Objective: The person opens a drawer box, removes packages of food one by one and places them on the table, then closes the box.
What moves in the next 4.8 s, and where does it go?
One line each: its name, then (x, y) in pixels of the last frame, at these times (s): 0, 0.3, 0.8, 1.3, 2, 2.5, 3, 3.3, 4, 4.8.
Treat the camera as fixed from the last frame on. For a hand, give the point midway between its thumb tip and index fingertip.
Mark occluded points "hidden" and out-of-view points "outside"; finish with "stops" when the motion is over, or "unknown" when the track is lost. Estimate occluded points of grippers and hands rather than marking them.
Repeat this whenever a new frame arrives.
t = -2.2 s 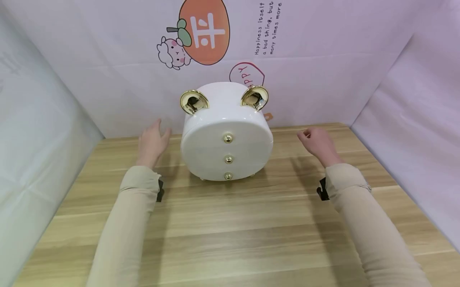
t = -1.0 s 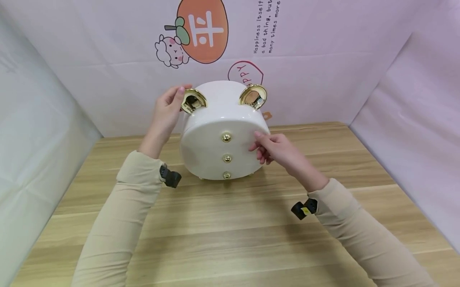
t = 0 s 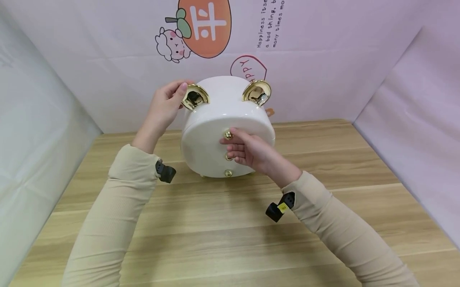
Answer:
white top drawer with gold knob: (228, 132) (228, 132) (228, 135) (230, 141) (231, 150) (233, 158) (232, 167) (232, 173) (234, 178) (233, 178)
right hand: (230, 137) (230, 135) (232, 138) (233, 145) (234, 155) (237, 163) (235, 175) (235, 183) (234, 192) (243, 178)

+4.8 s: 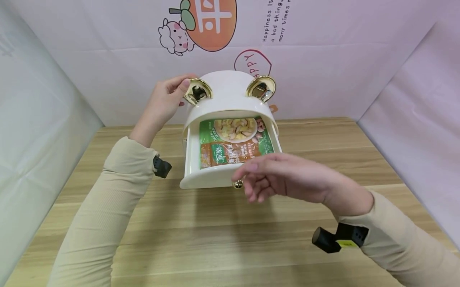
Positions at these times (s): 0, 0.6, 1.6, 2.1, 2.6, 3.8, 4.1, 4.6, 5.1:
right hand: (246, 177) (256, 121) (255, 123) (251, 125) (249, 129) (263, 125) (264, 127) (261, 133) (259, 137)

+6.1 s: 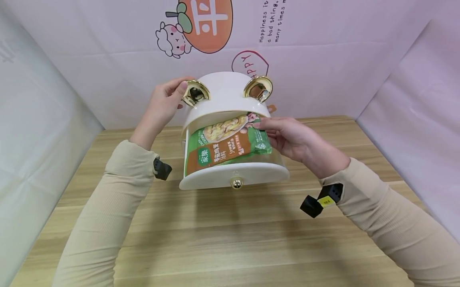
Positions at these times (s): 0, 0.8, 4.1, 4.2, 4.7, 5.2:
green and orange food packet: (227, 144) (233, 145) hidden hidden (294, 145) (293, 148)

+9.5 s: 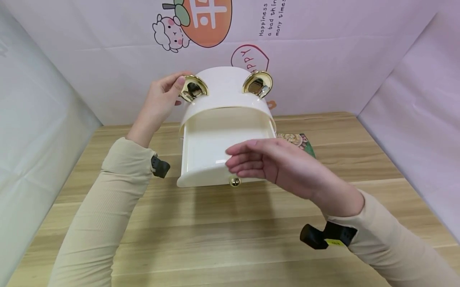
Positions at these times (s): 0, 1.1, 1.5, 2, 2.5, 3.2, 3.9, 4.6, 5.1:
white top drawer with gold knob: (226, 175) (226, 175) (230, 172) (231, 166) (229, 158) (227, 138) (227, 130) (226, 126) (226, 125)
right hand: (240, 151) (222, 199) (225, 187) (224, 181) (223, 170) (221, 147) (223, 136) (224, 131) (224, 131)

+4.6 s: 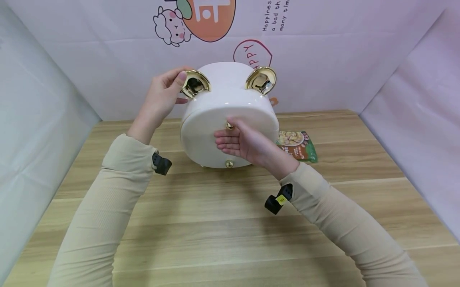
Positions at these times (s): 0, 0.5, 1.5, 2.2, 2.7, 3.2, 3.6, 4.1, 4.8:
white middle drawer with gold knob: (215, 147) (215, 147) (215, 147) (215, 147) (215, 147) (230, 147) (230, 147) (230, 149) (231, 153)
right hand: (226, 128) (226, 128) (221, 134) (224, 156) (229, 152) (229, 149) (231, 149) (231, 150) (232, 155)

